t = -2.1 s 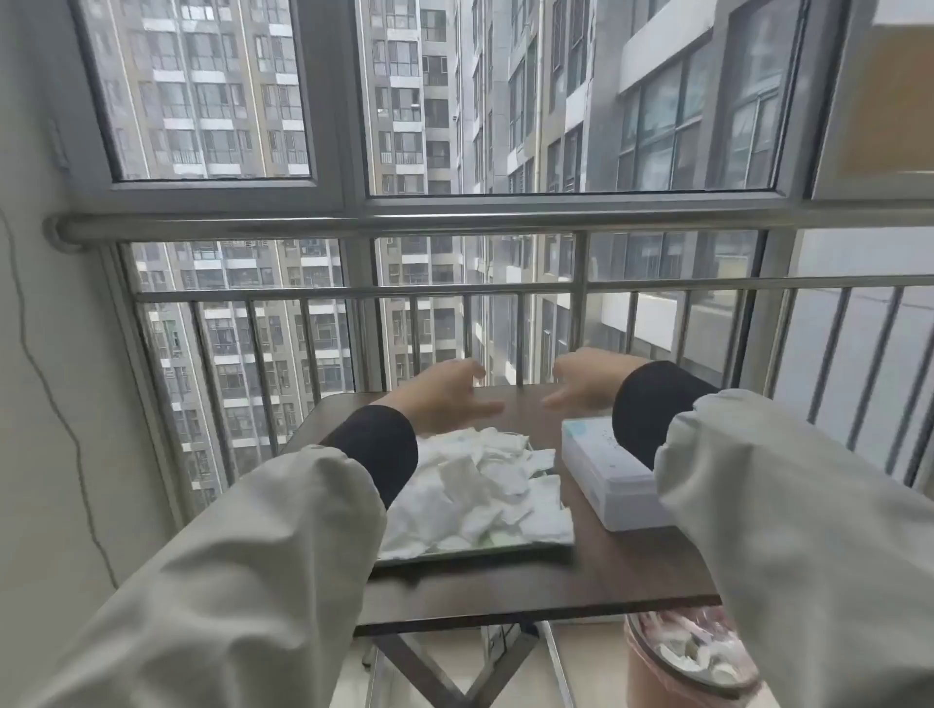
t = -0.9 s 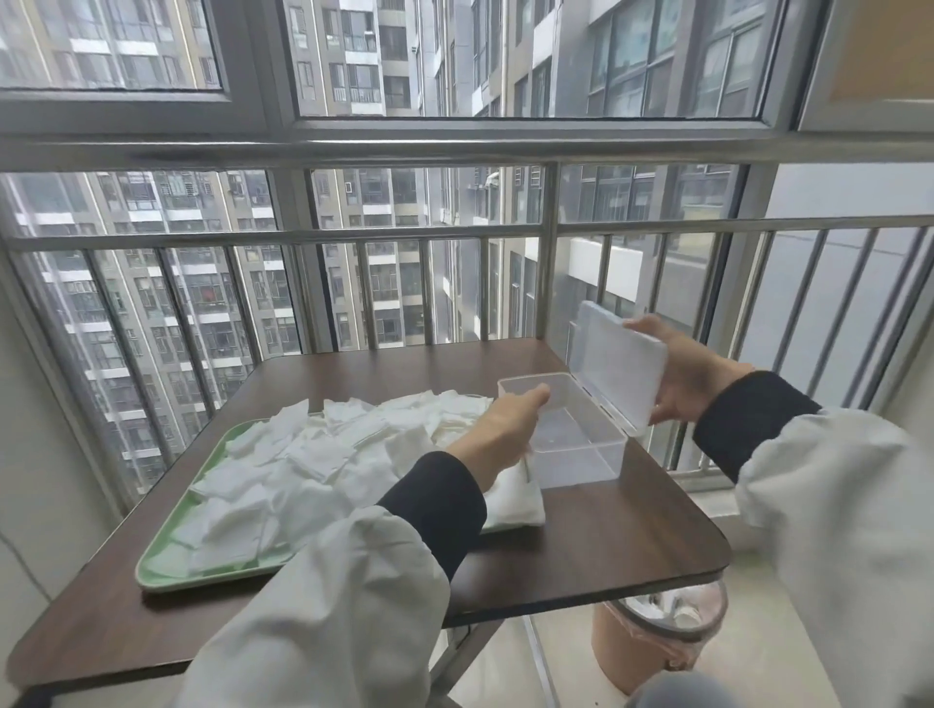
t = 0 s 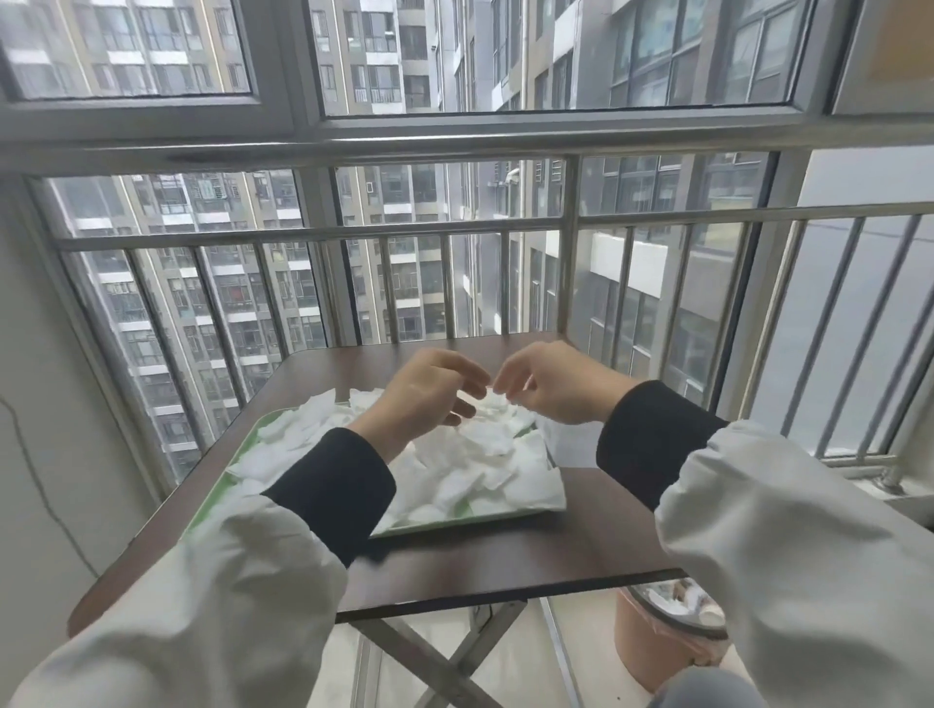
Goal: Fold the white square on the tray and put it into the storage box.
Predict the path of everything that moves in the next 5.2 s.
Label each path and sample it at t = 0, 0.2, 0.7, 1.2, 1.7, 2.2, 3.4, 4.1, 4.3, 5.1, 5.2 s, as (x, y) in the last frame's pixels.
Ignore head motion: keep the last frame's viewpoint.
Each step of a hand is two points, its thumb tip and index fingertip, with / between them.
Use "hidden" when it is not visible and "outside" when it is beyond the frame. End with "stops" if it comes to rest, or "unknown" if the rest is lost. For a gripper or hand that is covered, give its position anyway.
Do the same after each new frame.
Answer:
bunch of white cotton squares: hidden hidden hidden (416, 361) (371, 362) (389, 371) (398, 368) (357, 359) (360, 361) (406, 361) (405, 364)
left hand: (450, 382)/(488, 385) (419, 386)/(456, 387) (415, 364)/(434, 368) (415, 355)/(411, 343) (366, 354)/(366, 351) (384, 367)/(388, 364) (397, 372)/(396, 350) (353, 363)/(355, 345) (362, 363)/(362, 347) (389, 362)/(415, 358) (386, 350)/(414, 357)
right hand: (514, 392)/(495, 393) (485, 430)/(484, 412) (477, 408)/(481, 414) (432, 343)/(426, 351) (432, 412)/(416, 402) (448, 361)/(438, 365) (426, 357)/(441, 359) (392, 394)/(391, 397) (412, 358)/(407, 359) (408, 349)/(420, 328) (406, 353)/(419, 329)

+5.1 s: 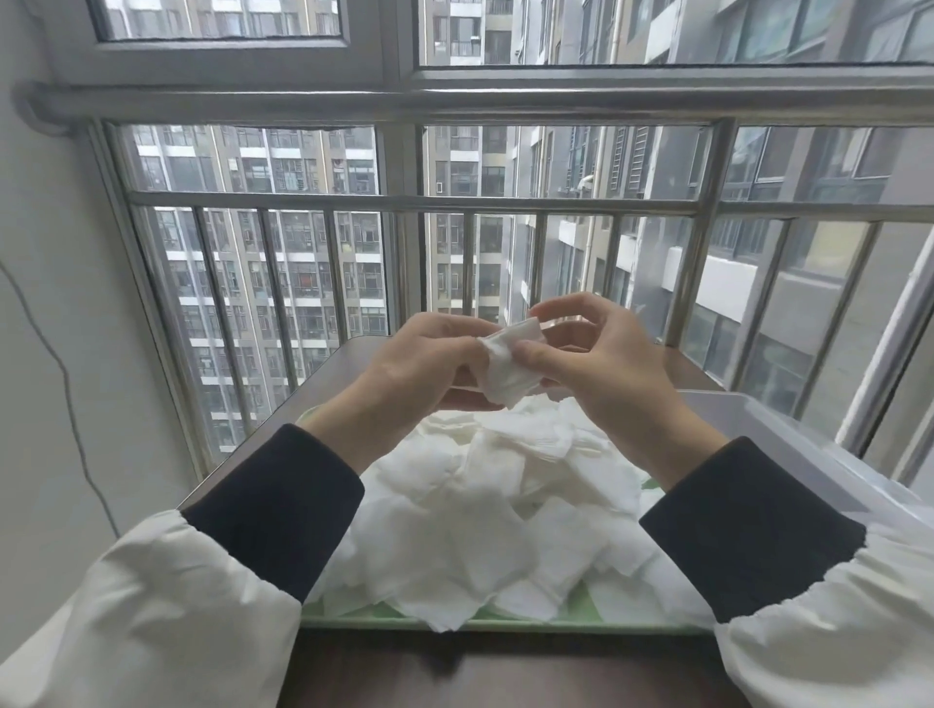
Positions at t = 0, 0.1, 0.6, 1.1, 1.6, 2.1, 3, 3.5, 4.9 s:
bunch of white cotton squares: (508, 362) (506, 366) (474, 366) (465, 362) (466, 360) (473, 363) (465, 337) (494, 352) (481, 364)
left hand: (485, 361)/(521, 359) (485, 343)/(519, 357) (455, 365)/(478, 349) (449, 369)/(467, 348) (455, 366)/(469, 344) (461, 372)/(478, 347) (451, 327)/(452, 335) (481, 340)/(485, 347) (475, 366)/(476, 331)
right hand: (514, 345)/(533, 317) (510, 350)/(531, 319) (504, 455)/(517, 419) (541, 368)/(520, 366) (523, 408)/(509, 413) (543, 355)/(528, 350) (561, 359)/(537, 361) (518, 343)/(523, 327) (532, 411)/(552, 407)

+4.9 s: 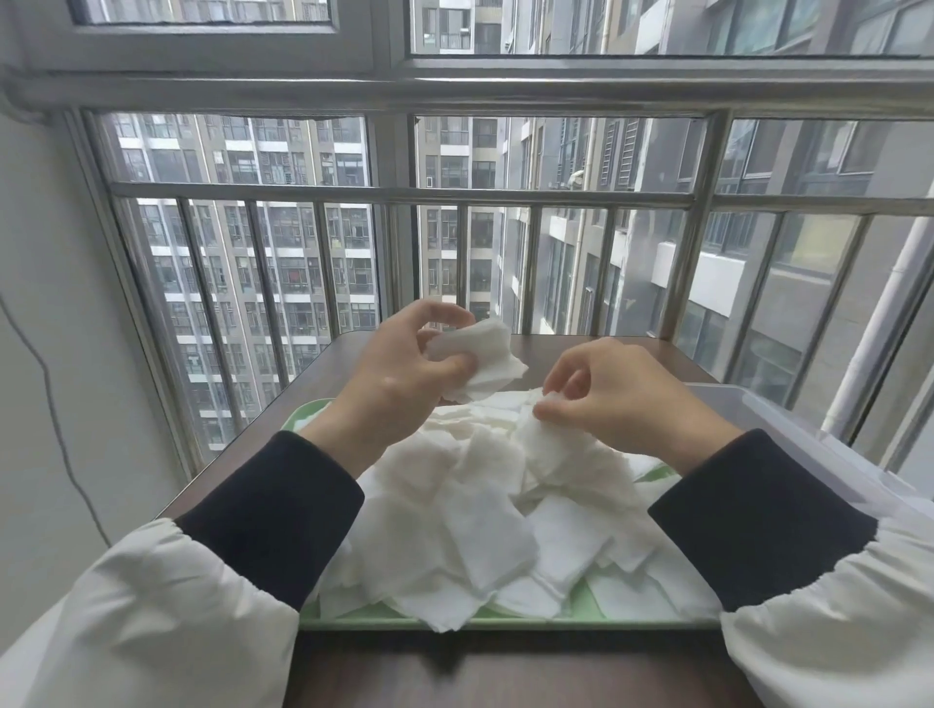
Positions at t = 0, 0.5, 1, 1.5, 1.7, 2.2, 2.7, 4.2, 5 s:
bunch of white cotton squares: (479, 358) (457, 351) (519, 357) (513, 364) (521, 366) (532, 371) (526, 351) (725, 416) (736, 407)
left hand: (472, 360)/(473, 323) (432, 351)/(442, 336) (510, 351)/(507, 373) (524, 380)/(499, 367) (500, 363)/(508, 368) (529, 346)/(549, 368) (518, 369)/(521, 309) (763, 479)/(736, 451) (670, 385)/(680, 372)
right hand: (530, 405)/(550, 401) (543, 321)/(540, 333) (543, 333)/(523, 339) (535, 328)/(518, 346) (544, 315)/(537, 322) (544, 326)/(577, 310) (514, 313)/(519, 299) (726, 402)/(701, 392) (737, 612)/(696, 536)

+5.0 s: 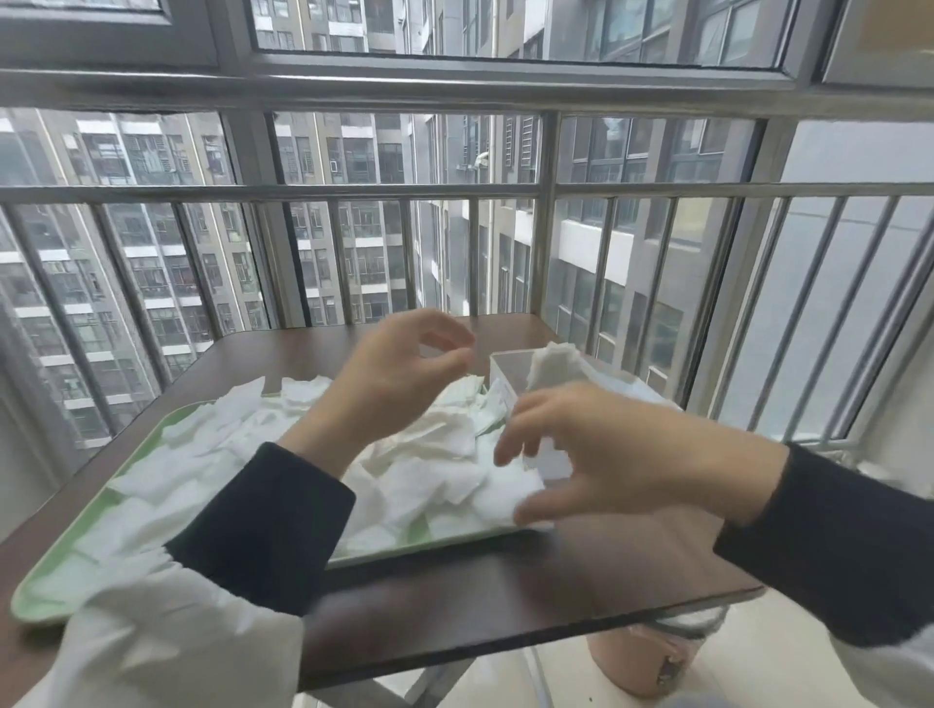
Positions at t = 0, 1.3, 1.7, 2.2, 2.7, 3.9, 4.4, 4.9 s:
bunch of white cotton squares: hidden (355, 351) (348, 361) (365, 370) (342, 354) (360, 360) (335, 352) (334, 356)
left hand: (474, 351)/(479, 341) (361, 351)/(343, 331) (347, 354)/(349, 344) (358, 346)/(374, 346) (343, 342)/(336, 332) (346, 347)/(354, 341) (328, 357)/(328, 341) (326, 363)/(329, 346)
right hand: (510, 511)/(493, 464) (389, 505)/(394, 447) (390, 346)/(383, 351) (365, 368)/(374, 336) (365, 347)/(402, 347) (365, 353)/(376, 350) (395, 340)/(398, 357) (400, 381)/(394, 390)

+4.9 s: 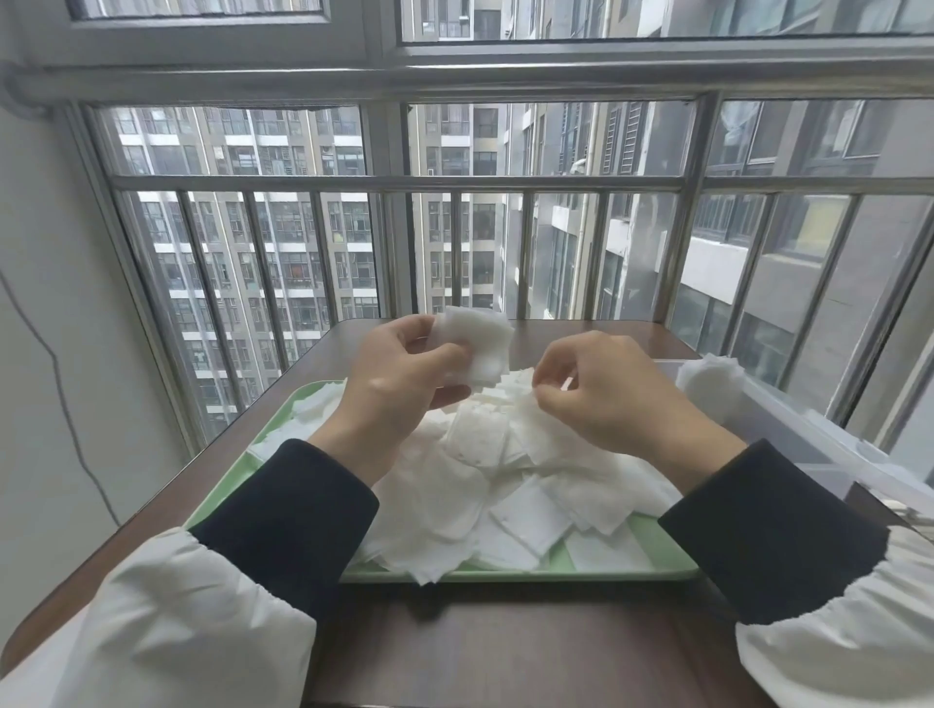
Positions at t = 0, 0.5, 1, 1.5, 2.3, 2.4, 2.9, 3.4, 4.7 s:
bunch of white cotton squares: (473, 346) (451, 339) (525, 383) (510, 367) (505, 360) (505, 362) (577, 350) (733, 396) (712, 397)
left hand: (463, 353)/(469, 335) (439, 334)/(423, 315) (513, 360)/(526, 357) (489, 334)/(503, 337) (493, 330)/(511, 335) (495, 316)/(519, 338) (566, 357)/(555, 333) (730, 439)/(730, 443) (522, 414)/(530, 414)
right hand: (539, 382)/(531, 391) (549, 319)/(546, 324) (516, 340)/(522, 340) (521, 343)/(533, 322) (522, 355)/(535, 317) (520, 355)/(534, 321) (585, 342)/(578, 325) (733, 393)/(726, 376) (579, 497)/(604, 488)

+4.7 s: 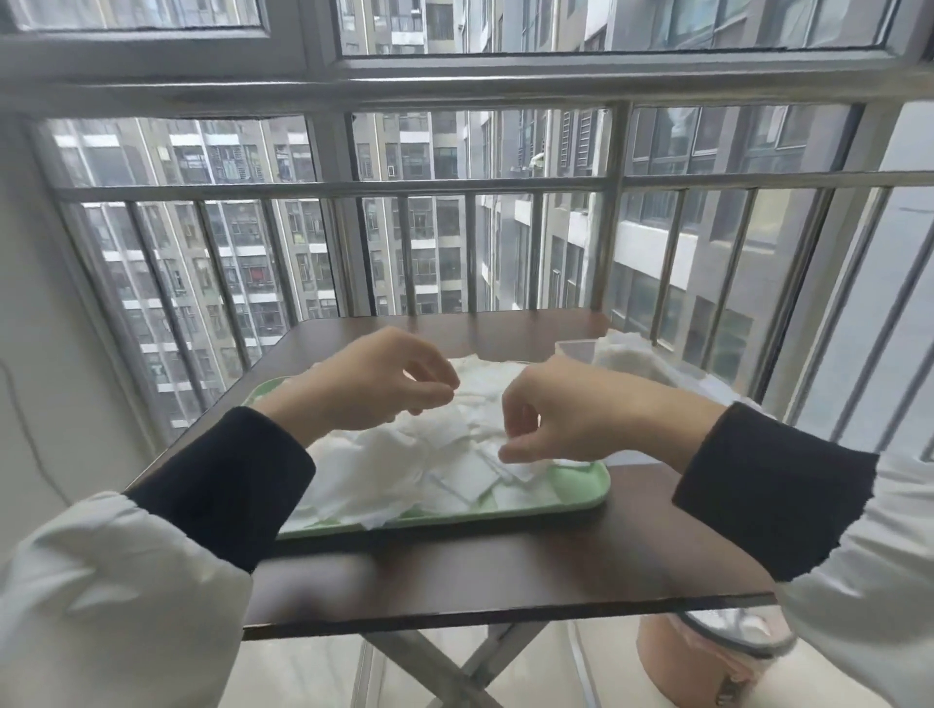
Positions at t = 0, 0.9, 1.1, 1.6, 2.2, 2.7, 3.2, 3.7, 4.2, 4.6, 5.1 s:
bunch of white cotton squares: hidden (474, 376) (473, 327) (441, 322) (437, 333) (435, 337) (424, 339) (392, 320) (427, 344) (438, 338) (441, 344)
left hand: (453, 390)/(458, 389) (444, 430)/(449, 404) (439, 414)/(442, 401) (429, 317)/(429, 310) (439, 333)/(428, 322) (443, 336)/(424, 327) (430, 334)/(430, 327) (388, 318)/(383, 309) (410, 339)/(412, 323) (421, 330)/(440, 330) (412, 328)/(439, 331)
right hand: (500, 454)/(520, 445) (484, 362)/(480, 359) (482, 310)/(479, 311) (472, 319)/(479, 307) (451, 353)/(449, 330) (441, 329)/(434, 333) (444, 330)/(449, 333) (421, 406)/(422, 391) (446, 352)/(448, 333) (452, 348)/(453, 332) (452, 347)/(463, 325)

